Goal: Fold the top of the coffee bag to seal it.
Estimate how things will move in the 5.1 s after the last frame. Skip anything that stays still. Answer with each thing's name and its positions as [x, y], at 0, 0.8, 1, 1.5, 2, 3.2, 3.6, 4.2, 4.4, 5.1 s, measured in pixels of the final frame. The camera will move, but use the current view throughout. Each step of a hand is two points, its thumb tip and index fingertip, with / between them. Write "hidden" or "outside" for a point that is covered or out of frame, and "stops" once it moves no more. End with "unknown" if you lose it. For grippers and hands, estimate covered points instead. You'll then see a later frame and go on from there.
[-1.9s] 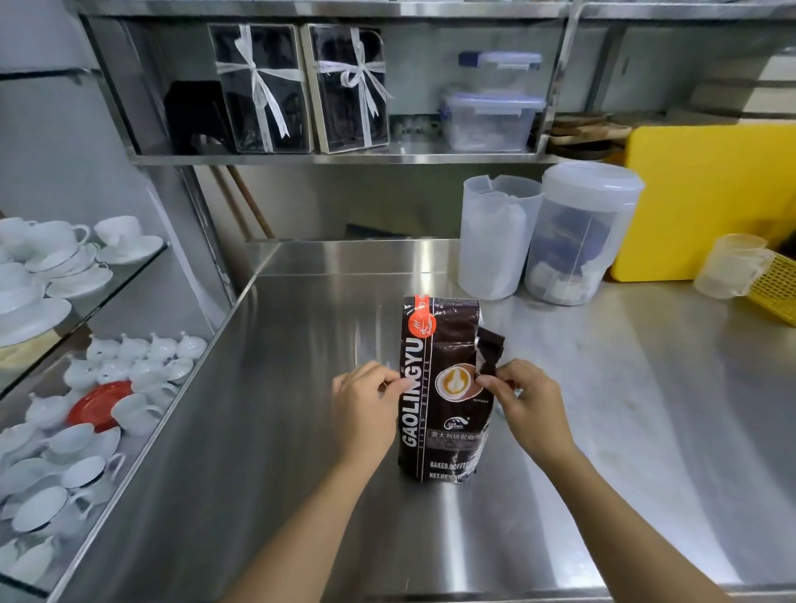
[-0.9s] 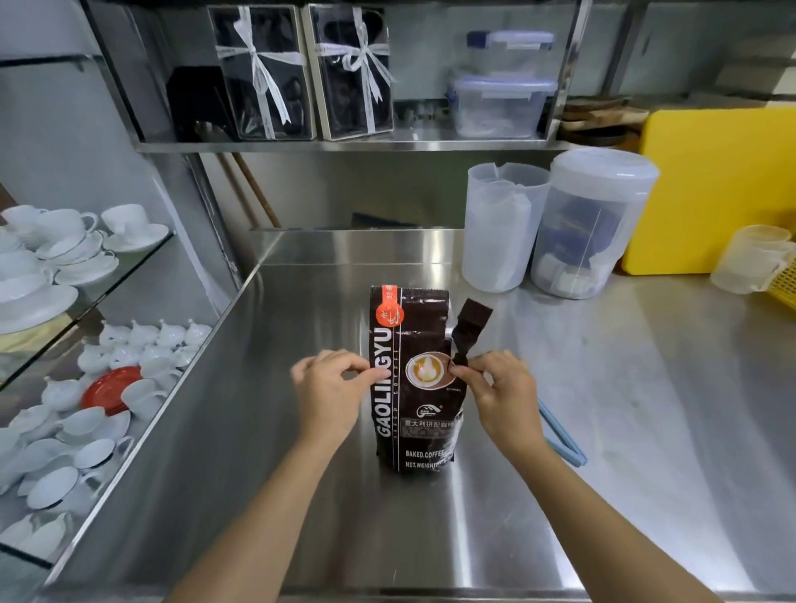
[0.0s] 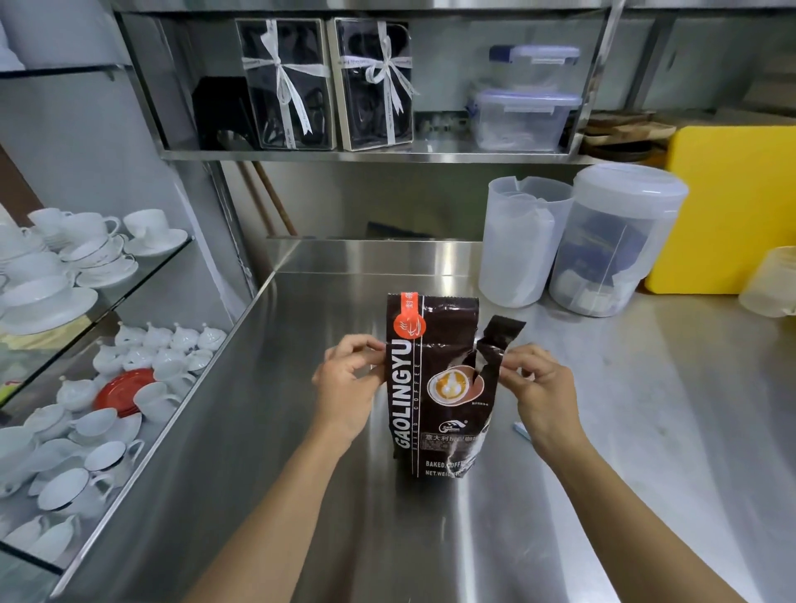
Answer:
dark brown coffee bag: [437, 389] [443, 398] [443, 400] [444, 400] [444, 408] [444, 410] [445, 411] [445, 406] stops
left hand: [391, 362]/[397, 356] [427, 376]/[410, 357] [428, 360]/[422, 348] [416, 347]/[411, 332] [424, 342]/[415, 337] [452, 343]/[451, 340] [430, 346]/[440, 357] [418, 339]/[417, 343] [388, 337]/[400, 348] [431, 341]/[421, 343]
right hand: [486, 370]/[484, 366] [492, 386]/[488, 377] [477, 371]/[479, 369] [481, 356]/[475, 349] [491, 349]/[469, 341] [465, 348]/[470, 351] [480, 338]/[490, 357] [481, 334]/[488, 350] [471, 335]/[478, 350] [466, 338]/[475, 338]

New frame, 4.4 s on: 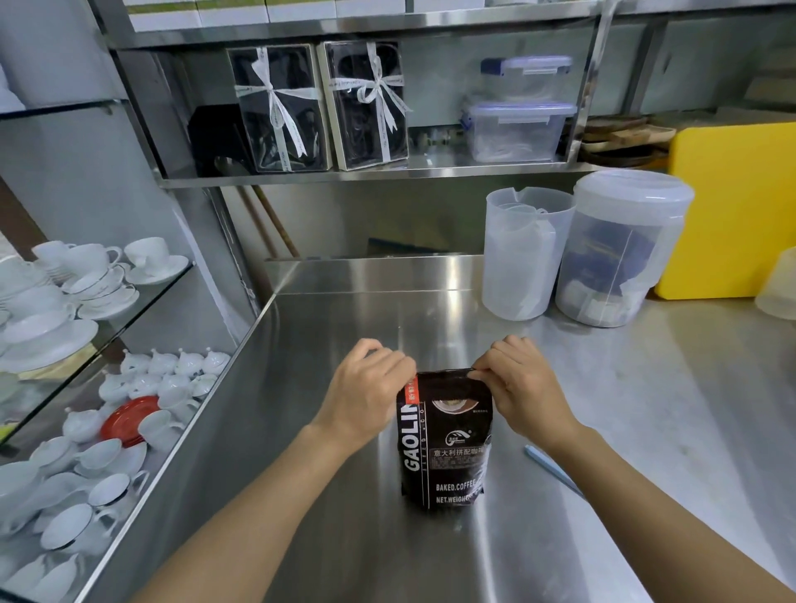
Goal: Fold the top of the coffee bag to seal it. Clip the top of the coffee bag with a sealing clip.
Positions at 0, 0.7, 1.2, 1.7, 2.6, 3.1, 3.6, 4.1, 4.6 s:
dark brown coffee bag: [444, 438] [445, 436] [445, 436] [440, 432] [435, 440] [434, 441] [432, 447] [428, 456] [433, 455]
light blue sealing clip: [555, 470] [555, 470] [555, 470] [555, 470] [582, 475] [571, 451] [501, 405] [436, 417] [424, 424]
left hand: [386, 365]/[399, 377] [431, 369]/[420, 371] [427, 365]/[418, 373] [399, 353]/[406, 359] [411, 359]/[411, 364] [413, 364]/[416, 369] [406, 372]/[411, 371] [402, 378]/[410, 371] [386, 372]/[400, 379]
right hand: [473, 360]/[481, 375] [468, 364]/[477, 362] [464, 364]/[481, 367] [470, 361]/[491, 376] [572, 476]/[576, 455] [586, 473]/[587, 474] [531, 409]/[532, 404] [490, 397]/[488, 371] [463, 398]/[461, 369]

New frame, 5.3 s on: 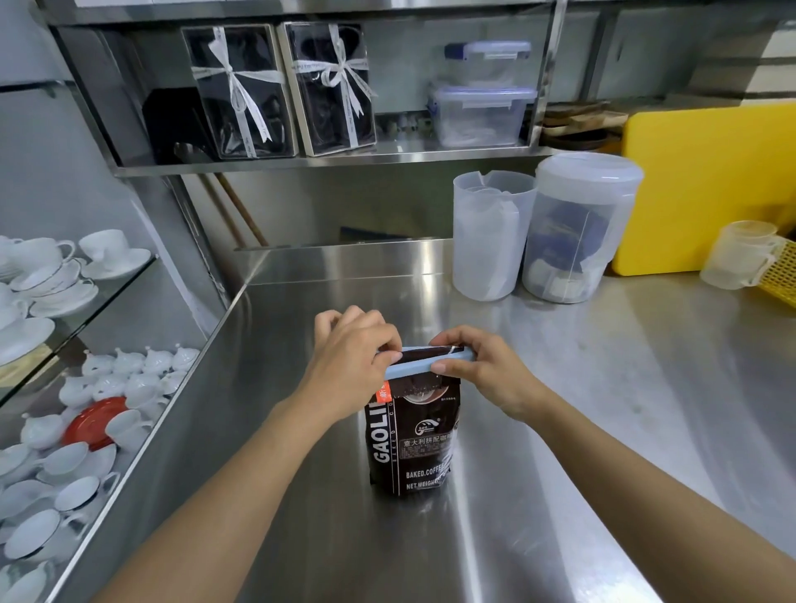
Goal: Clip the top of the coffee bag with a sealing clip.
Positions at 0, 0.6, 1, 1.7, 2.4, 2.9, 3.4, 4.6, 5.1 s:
dark brown coffee bag: [413, 421] [413, 421] [414, 423] [412, 428] [412, 430] [411, 430] [409, 434] [408, 433] [403, 434]
light blue sealing clip: [417, 363] [410, 362] [407, 365] [393, 372] [400, 376] [401, 375] [407, 376] [394, 377] [389, 375]
left hand: [397, 341]/[396, 351] [391, 342]/[392, 355] [395, 342]/[397, 354] [382, 380]/[362, 345] [375, 373]/[365, 361] [376, 373]/[361, 364] [405, 373]/[391, 366] [385, 392]/[363, 352] [356, 381]/[348, 373]
right hand: [430, 368]/[431, 347] [414, 370]/[417, 351] [409, 374]/[410, 348] [410, 369]/[410, 353] [428, 370]/[424, 336] [425, 360]/[426, 349] [428, 369]/[431, 357] [412, 369]/[411, 357] [410, 380]/[407, 351]

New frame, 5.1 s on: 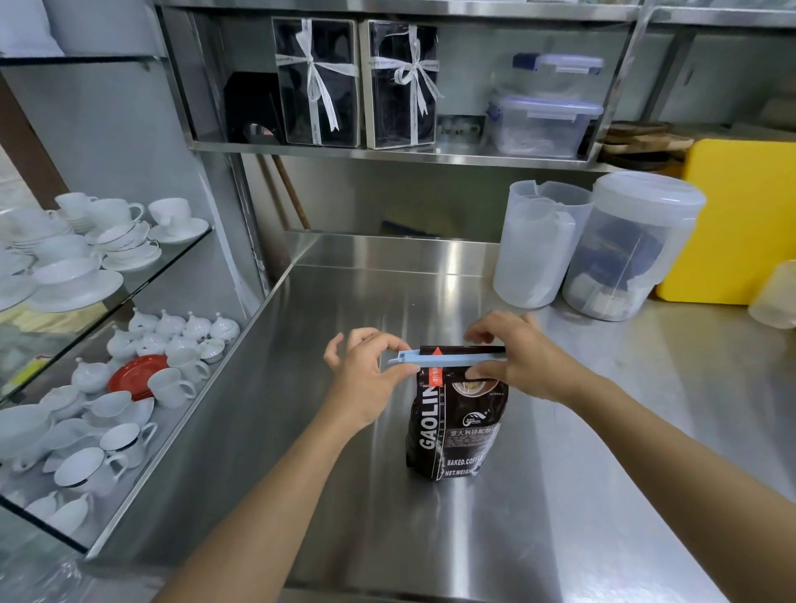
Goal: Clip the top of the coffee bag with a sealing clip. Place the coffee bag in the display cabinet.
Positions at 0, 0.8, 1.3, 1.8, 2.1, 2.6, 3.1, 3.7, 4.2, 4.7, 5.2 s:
dark brown coffee bag: [455, 414] [459, 415] [461, 417] [459, 416] [452, 415] [458, 417] [461, 411] [458, 407] [457, 410] [436, 384] outside
light blue sealing clip: [449, 358] [458, 364] [462, 367] [459, 365] [450, 364] [459, 366] [458, 357] [451, 353] [447, 361] [416, 317] hidden
left hand: [416, 360]/[412, 351] [418, 370]/[415, 359] [423, 366]/[418, 359] [429, 380]/[423, 360] [410, 363]/[388, 385] [423, 369]/[402, 377] [436, 421]/[413, 366] [437, 418]/[424, 403] [454, 456]/[421, 418] [435, 445]/[393, 400] unknown
right hand: [466, 366]/[464, 339] [490, 377]/[505, 365] [494, 371]/[507, 366] [471, 359]/[469, 350] [459, 363]/[460, 353] [464, 377]/[471, 356] [491, 411]/[502, 401] [487, 420]/[495, 397] [461, 462]/[489, 399] [442, 453]/[487, 367] outside

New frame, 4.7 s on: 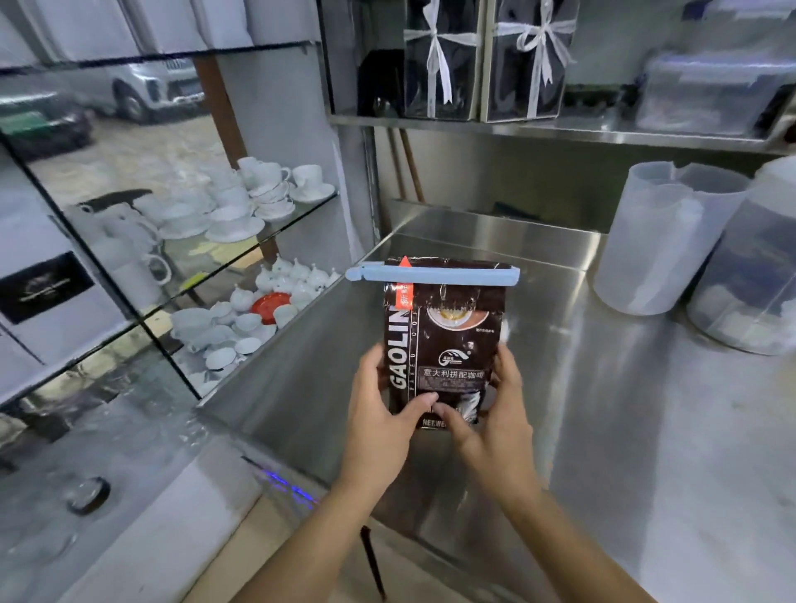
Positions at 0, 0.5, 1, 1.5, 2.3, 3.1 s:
dark brown coffee bag: [443, 342] outside hidden hidden hidden hidden
light blue sealing clip: [433, 275] outside hidden hidden hidden hidden
left hand: [432, 397]/[400, 345] outside unknown
right hand: [434, 406]/[492, 335] outside/[18, 304] unknown

